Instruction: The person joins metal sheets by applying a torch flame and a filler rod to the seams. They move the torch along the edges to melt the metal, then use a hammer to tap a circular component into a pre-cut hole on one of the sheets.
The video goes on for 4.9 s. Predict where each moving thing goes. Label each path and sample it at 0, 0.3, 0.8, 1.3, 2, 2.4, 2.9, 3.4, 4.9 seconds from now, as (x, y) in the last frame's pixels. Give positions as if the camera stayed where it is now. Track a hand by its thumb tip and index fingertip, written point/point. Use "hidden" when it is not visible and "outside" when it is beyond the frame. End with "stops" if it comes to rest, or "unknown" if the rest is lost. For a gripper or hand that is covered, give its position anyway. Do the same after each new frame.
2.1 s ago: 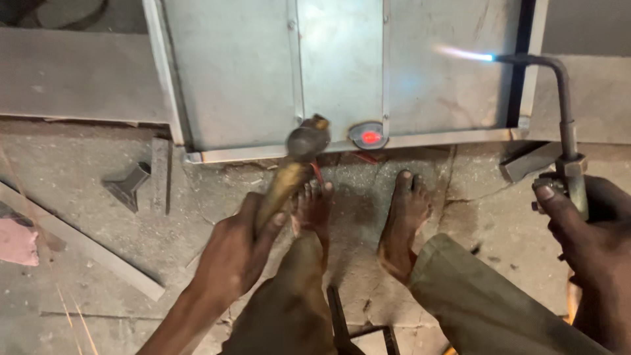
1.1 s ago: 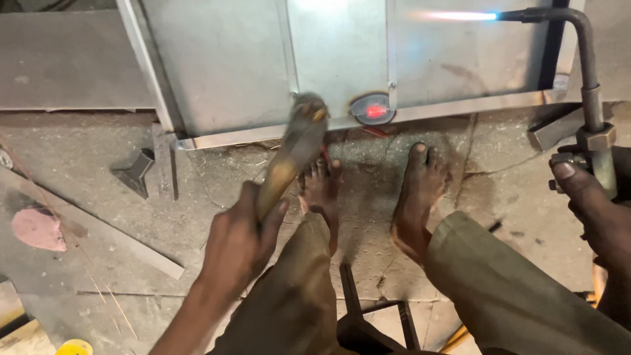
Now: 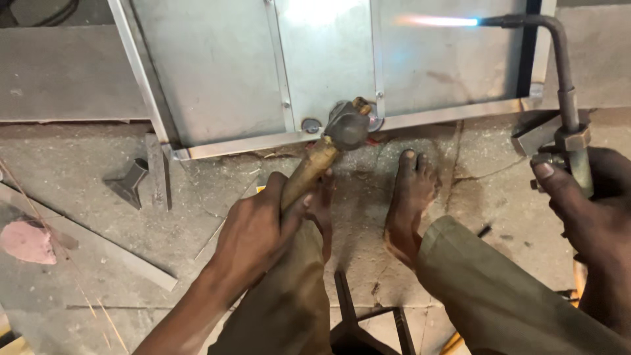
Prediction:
wooden-handled ball-peen hammer: (314, 166) (287, 166) (199, 236) (161, 229) stops
gas welding torch: (570, 122) (574, 119) (525, 131) (453, 148) (499, 137) (453, 163) (436, 165) (432, 166) (429, 164)
thin filler rod: (225, 223) (225, 223) (225, 223) (220, 212) (141, 207) outside (131, 204) (123, 208) (116, 204)
left hand: (302, 204)/(281, 193) (285, 206)/(266, 197) (212, 253)/(203, 260) (234, 210)/(220, 200) (198, 213)/(196, 198) (92, 178)/(129, 175) (242, 170)/(239, 161) (250, 166)/(245, 156) (245, 160)/(241, 152)
right hand: (540, 169)/(553, 170) (542, 164)/(562, 168) (505, 178)/(521, 170) (458, 195)/(467, 185) (484, 194)/(502, 178) (453, 212)/(464, 199) (443, 214)/(449, 195) (437, 210)/(447, 202) (434, 207)/(444, 197)

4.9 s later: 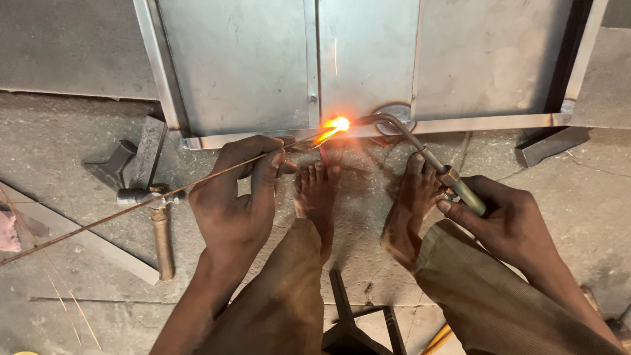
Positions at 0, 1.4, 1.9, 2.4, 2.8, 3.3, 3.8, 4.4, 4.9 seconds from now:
gas welding torch: (439, 167) (437, 170) (437, 169) (436, 170) (436, 169) (435, 169) (434, 167) (446, 162) (455, 166)
thin filler rod: (163, 196) (154, 196) (153, 195) (153, 194) (153, 191) (154, 191) (153, 194) (149, 198) (142, 225)
left hand: (277, 153)/(272, 145) (276, 154)/(274, 146) (275, 154)/(275, 146) (274, 153)/(275, 144) (275, 152)/(275, 144) (276, 153)/(277, 144) (275, 154)/(277, 145) (276, 155)/(278, 144) (259, 170)/(252, 158)
right hand: (444, 209)/(450, 200) (440, 210)/(451, 205) (441, 209)/(452, 204) (442, 209)/(449, 201) (442, 208)/(451, 203) (440, 209)/(449, 204) (441, 209)/(452, 209) (448, 208)/(460, 203) (453, 209)/(463, 204)

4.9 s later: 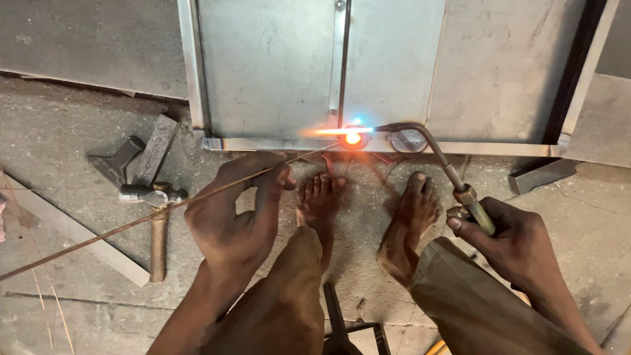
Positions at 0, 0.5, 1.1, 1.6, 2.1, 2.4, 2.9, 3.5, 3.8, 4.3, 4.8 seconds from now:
gas welding torch: (456, 181) (442, 182) (438, 182) (438, 181) (439, 181) (438, 180) (435, 180) (433, 179) (432, 178) (431, 177) outside
thin filler rod: (168, 209) (172, 207) (173, 200) (169, 199) (168, 197) (170, 195) (172, 191) (171, 186) (176, 185) (176, 184) (86, 34)
left hand: (283, 166)/(279, 154) (288, 166)/(285, 155) (285, 162)/(282, 153) (279, 162)/(280, 152) (280, 161)/(279, 153) (278, 160)/(279, 153) (278, 159)/(277, 150) (279, 157)/(278, 151) (278, 157)/(277, 150) (277, 157)/(275, 150) (243, 113)/(240, 105)
right hand: (453, 222)/(462, 218) (447, 219)/(451, 210) (444, 218)/(448, 210) (441, 217)/(445, 208) (441, 217)/(445, 209) (442, 216)/(446, 207) (441, 216)/(445, 208) (439, 216)/(443, 206) (438, 215)/(442, 201) (438, 215)/(441, 201) outside

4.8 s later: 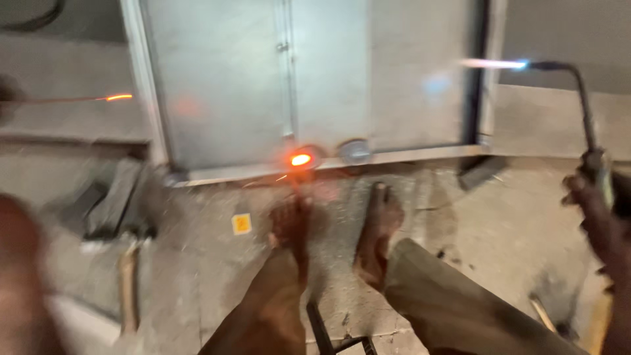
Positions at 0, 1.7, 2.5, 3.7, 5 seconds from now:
gas welding torch: (593, 150) hidden (611, 228) (435, 226) (439, 229)
thin filler rod: (30, 102) hidden (220, 45) (271, 307) (269, 314)
rimmed sheet-metal panel: (320, 74) (434, 20) (398, 12) (395, 170) (395, 170)
left hand: (185, 150)/(183, 144) outside (232, 37)/(202, 51) (310, 279)/(297, 289) (303, 276)/(301, 260)

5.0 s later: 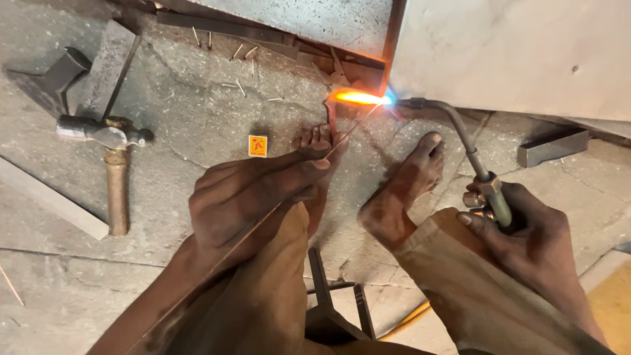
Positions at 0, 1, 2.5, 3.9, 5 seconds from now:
gas welding torch: (480, 170) (482, 170) (483, 168) (483, 165) (468, 165)
thin filler rod: (258, 225) (261, 227) (248, 230) (234, 223) (238, 227)
left hand: (311, 187)/(317, 164) (319, 189)/(322, 162) (312, 187)/(315, 159) (336, 147)/(332, 142) (289, 240)/(289, 213)
right hand: (466, 219)/(477, 190) (467, 216)/(478, 187) (468, 216)/(480, 186) (468, 212)/(480, 183) (454, 206)/(473, 177)

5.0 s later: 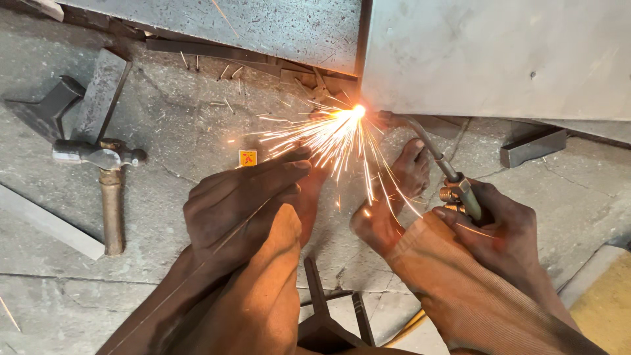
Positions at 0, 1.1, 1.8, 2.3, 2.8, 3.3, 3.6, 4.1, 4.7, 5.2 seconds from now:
gas welding torch: (450, 173) (450, 167) (445, 165) (444, 167) outside (529, 184) outside outside outside (469, 149)
thin filler rod: (229, 237) (229, 213) (225, 211) (229, 204) (163, 116) (164, 186) (145, 253) (107, 294) (125, 265) (259, 266)
left hand: (278, 248)/(277, 221) (285, 174)/(276, 170) (271, 189)/(266, 174) (267, 180)/(268, 163) (263, 160)/(269, 140) (166, 191)/(171, 167) (185, 199)/(180, 175) (134, 249)/(126, 220) (161, 216)/(151, 195) (280, 216)/(284, 206)
right hand: (440, 212)/(455, 184) (443, 209)/(454, 182) (440, 206)/(452, 177) (440, 207)/(455, 177) outside (528, 232)/(547, 201) (533, 122)/(564, 78) outside outside (480, 190)/(494, 165)

